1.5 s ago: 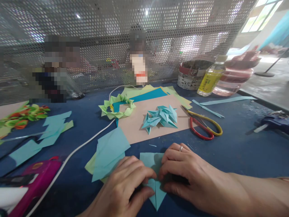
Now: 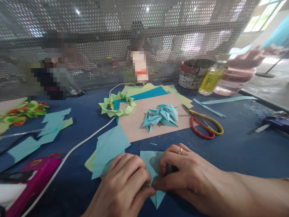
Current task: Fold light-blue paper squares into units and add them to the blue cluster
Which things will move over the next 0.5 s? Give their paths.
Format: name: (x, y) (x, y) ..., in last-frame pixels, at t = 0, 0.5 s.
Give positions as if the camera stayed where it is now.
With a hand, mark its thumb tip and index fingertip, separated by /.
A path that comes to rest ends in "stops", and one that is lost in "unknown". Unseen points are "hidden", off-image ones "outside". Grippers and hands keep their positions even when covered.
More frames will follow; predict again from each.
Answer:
left hand: (148, 180)/(146, 188) (148, 194)/(146, 181)

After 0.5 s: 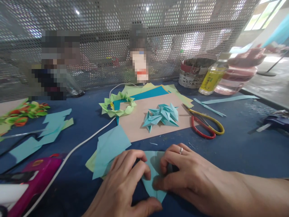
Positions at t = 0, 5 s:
light-blue folded paper square: (153, 176) (160, 173)
right hand: (167, 184)/(155, 192) (191, 189)/(181, 206)

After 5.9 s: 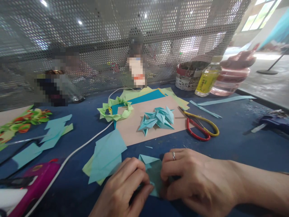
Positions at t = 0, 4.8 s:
right hand: (180, 193)/(170, 204) (163, 170)/(159, 159)

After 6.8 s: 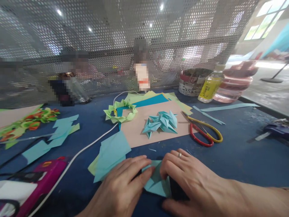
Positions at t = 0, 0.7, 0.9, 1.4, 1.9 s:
left hand: (136, 177)/(154, 168) (143, 184)/(155, 179) (146, 194)/(157, 187) (144, 185)/(154, 183) (142, 183)/(152, 183)
right hand: (167, 202)/(165, 184) (169, 175)/(165, 185) (167, 180)/(169, 191) (165, 179)/(171, 191) (168, 175)/(165, 181)

